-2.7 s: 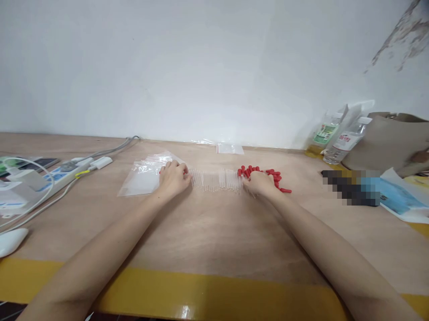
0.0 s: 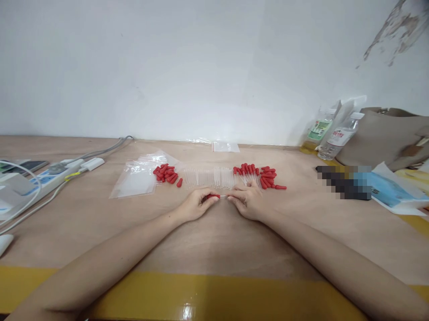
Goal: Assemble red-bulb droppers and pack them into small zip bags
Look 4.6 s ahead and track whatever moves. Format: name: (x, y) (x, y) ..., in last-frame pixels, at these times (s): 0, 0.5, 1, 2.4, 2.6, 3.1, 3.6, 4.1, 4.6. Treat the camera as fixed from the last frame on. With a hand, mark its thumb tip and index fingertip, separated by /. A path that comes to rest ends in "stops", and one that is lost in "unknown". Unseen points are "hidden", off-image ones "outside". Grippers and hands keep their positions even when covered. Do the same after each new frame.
red rubber bulb: (215, 196) (215, 202) (233, 171) hidden hidden hidden hidden hidden hidden
clear glass dropper tube: (225, 197) (225, 203) (242, 179) hidden hidden hidden hidden hidden hidden
red rubber bulb: (180, 182) (180, 182) (180, 182) hidden (181, 180) (213, 190) (210, 187) (214, 194) (214, 200)
clear glass dropper tube: hidden hidden hidden hidden (235, 179) (225, 189) (223, 191) (226, 196) (224, 200)
left hand: (218, 198)/(220, 199) (220, 204)/(222, 204) (214, 198)/(214, 184) (185, 180)/(181, 180) (181, 180)/(178, 182) (213, 192)/(217, 185) (215, 190)/(217, 190) (217, 196)/(219, 198) (219, 202)/(219, 202)
right hand: (230, 196)/(224, 198) (228, 200)/(229, 208) (245, 181)/(239, 183) (242, 170)/(243, 173) (237, 185)/(235, 181) (233, 194)/(229, 192) (229, 197)/(227, 196) (233, 195)/(227, 195) (230, 199)/(230, 203)

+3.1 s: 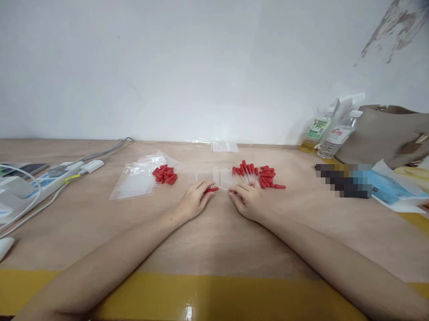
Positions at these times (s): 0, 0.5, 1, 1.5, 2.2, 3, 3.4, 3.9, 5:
red rubber bulb: (212, 190) (209, 188) (213, 194) (212, 200) (248, 167) hidden hidden hidden hidden
clear glass dropper tube: (225, 189) (222, 191) (225, 196) (223, 200) (257, 170) hidden hidden hidden hidden
clear glass dropper tube: hidden hidden hidden hidden hidden hidden (235, 179) (228, 183) (226, 188)
left hand: (212, 193)/(216, 185) (214, 190)/(216, 190) (216, 196)/(219, 198) (218, 202)/(218, 202) (206, 191)/(205, 185) (207, 193)/(205, 192) (207, 192)/(205, 191) (180, 172)/(177, 171) (176, 173)/(181, 169)
right hand: (232, 193)/(228, 192) (228, 197)/(226, 196) (232, 195)/(227, 195) (229, 199)/(229, 203) (247, 171)/(248, 178) (238, 180)/(240, 185) (238, 175)/(242, 182) (237, 186)/(233, 181) (236, 190)/(234, 191)

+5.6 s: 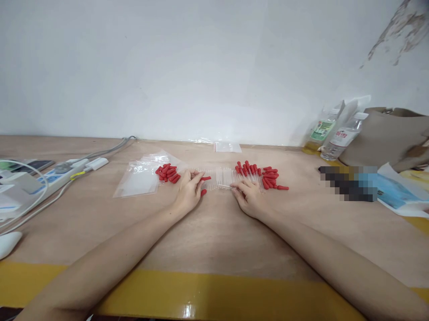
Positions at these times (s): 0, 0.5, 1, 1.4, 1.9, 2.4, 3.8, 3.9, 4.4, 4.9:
red rubber bulb: (206, 178) (213, 185) (213, 191) (215, 196) (216, 194) (243, 162) hidden hidden hidden hidden
clear glass dropper tube: (227, 187) (225, 186) (225, 191) (227, 196) (224, 198) (250, 169) hidden hidden hidden hidden
clear glass dropper tube: hidden hidden hidden hidden hidden hidden (231, 177) (231, 179) (236, 163) (226, 187)
left hand: (201, 181)/(206, 174) (213, 189)/(216, 184) (216, 193)/(217, 191) (219, 198)/(219, 197) (218, 198)/(221, 194) (204, 194)/(199, 192) (206, 189)/(208, 181) (206, 189)/(208, 182) (206, 189)/(209, 186) (214, 194)/(209, 191)
right hand: (235, 190)/(231, 188) (233, 190)/(230, 189) (232, 195)/(227, 194) (234, 196)/(227, 195) (229, 199)/(229, 204) (246, 168)/(249, 177) (232, 176)/(238, 181) (230, 177)/(238, 181) (238, 169)/(240, 178) (238, 193)/(234, 193)

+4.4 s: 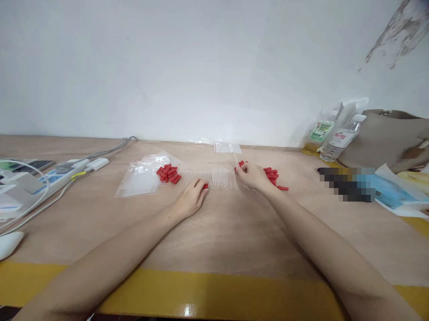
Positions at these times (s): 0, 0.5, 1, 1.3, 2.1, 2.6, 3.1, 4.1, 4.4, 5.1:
red rubber bulb: (205, 186) (210, 191) (211, 187) (213, 190) (214, 200) (215, 199) (241, 164) hidden hidden hidden
clear glass dropper tube: (237, 163) (227, 187) (226, 190) (225, 193) (228, 199) (226, 199) (247, 172) hidden hidden hidden
red rubber bulb: hidden hidden hidden hidden hidden hidden hidden (179, 177) (179, 177) (213, 191)
clear glass dropper tube: hidden hidden hidden hidden hidden hidden hidden (230, 178) (234, 170) (228, 191)
left hand: (207, 189)/(210, 186) (215, 194)/(210, 191) (216, 191)/(212, 185) (217, 193)/(218, 190) (220, 203)/(221, 202) (219, 202)/(221, 202) (186, 178)/(184, 175) (179, 178)/(175, 176) (178, 177)/(177, 176) (217, 194)/(217, 192)
right hand: (238, 170)/(240, 178) (238, 193)/(235, 193) (236, 196)/(234, 195) (233, 198)/(233, 201) (235, 198)/(237, 203) (231, 198)/(234, 207) (245, 171)/(248, 178) (232, 178)/(235, 182) (236, 173)/(238, 180) (238, 196)/(233, 195)

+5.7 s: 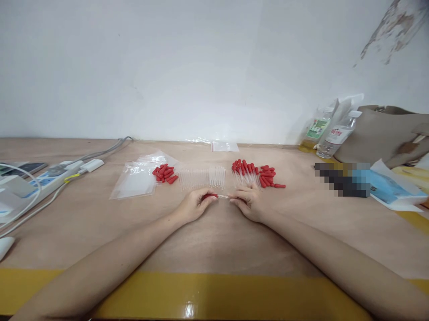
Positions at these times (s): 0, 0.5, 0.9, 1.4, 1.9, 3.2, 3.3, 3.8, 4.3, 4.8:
red rubber bulb: (212, 195) (213, 200) (212, 201) (216, 189) (245, 164) hidden hidden hidden hidden hidden
clear glass dropper tube: (224, 197) (225, 199) (224, 201) (229, 191) (251, 170) hidden hidden hidden hidden hidden
red rubber bulb: hidden hidden hidden hidden hidden (174, 177) (174, 177) (182, 171) (216, 193) (215, 193)
clear glass dropper tube: hidden hidden hidden hidden hidden (225, 177) (227, 176) (236, 181) (228, 194) (226, 195)
left hand: (215, 197)/(217, 198) (218, 203)/(219, 203) (218, 204)/(218, 204) (207, 191)/(207, 180) (173, 175)/(168, 174) (176, 177)/(171, 179) (175, 178)/(172, 180) (183, 175)/(182, 168) (218, 196)/(222, 195) (219, 196)/(220, 196)
right hand: (232, 199)/(228, 200) (232, 200)/(229, 202) (226, 201)/(227, 205) (232, 193)/(231, 197) (253, 169)/(251, 166) (228, 173)/(229, 177) (231, 170)/(233, 177) (244, 187)/(239, 183) (234, 198)/(232, 197) (232, 201)/(230, 200)

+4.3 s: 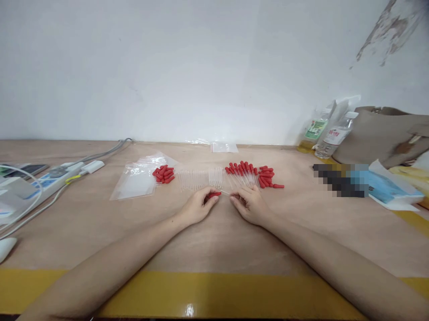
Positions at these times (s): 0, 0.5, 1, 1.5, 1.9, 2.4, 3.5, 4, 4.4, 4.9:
red rubber bulb: (215, 193) (214, 194) (217, 203) (216, 206) (216, 207) (231, 170) hidden hidden hidden hidden
clear glass dropper tube: (227, 194) (226, 196) (227, 204) (228, 205) (225, 207) (240, 176) hidden hidden hidden hidden
red rubber bulb: hidden hidden hidden hidden hidden hidden hidden (160, 171) (208, 186) (212, 190)
clear glass dropper tube: hidden hidden hidden hidden hidden hidden (225, 176) (233, 180) (228, 186) (223, 192)
left hand: (218, 197)/(221, 195) (219, 196)/(220, 197) (219, 203)/(223, 206) (222, 209)/(222, 208) (222, 209)/(223, 209) (211, 197)/(212, 190) (173, 169)/(169, 169) (166, 168)/(159, 171) (207, 188)/(211, 187) (214, 194)/(217, 192)
right hand: (233, 198)/(231, 198) (232, 201)/(229, 201) (234, 203)/(230, 205) (234, 204)/(233, 208) (229, 205)/(229, 213) (241, 178)/(244, 186) (229, 174)/(233, 181) (241, 186)/(235, 182) (239, 192)/(231, 187) (230, 196)/(224, 193)

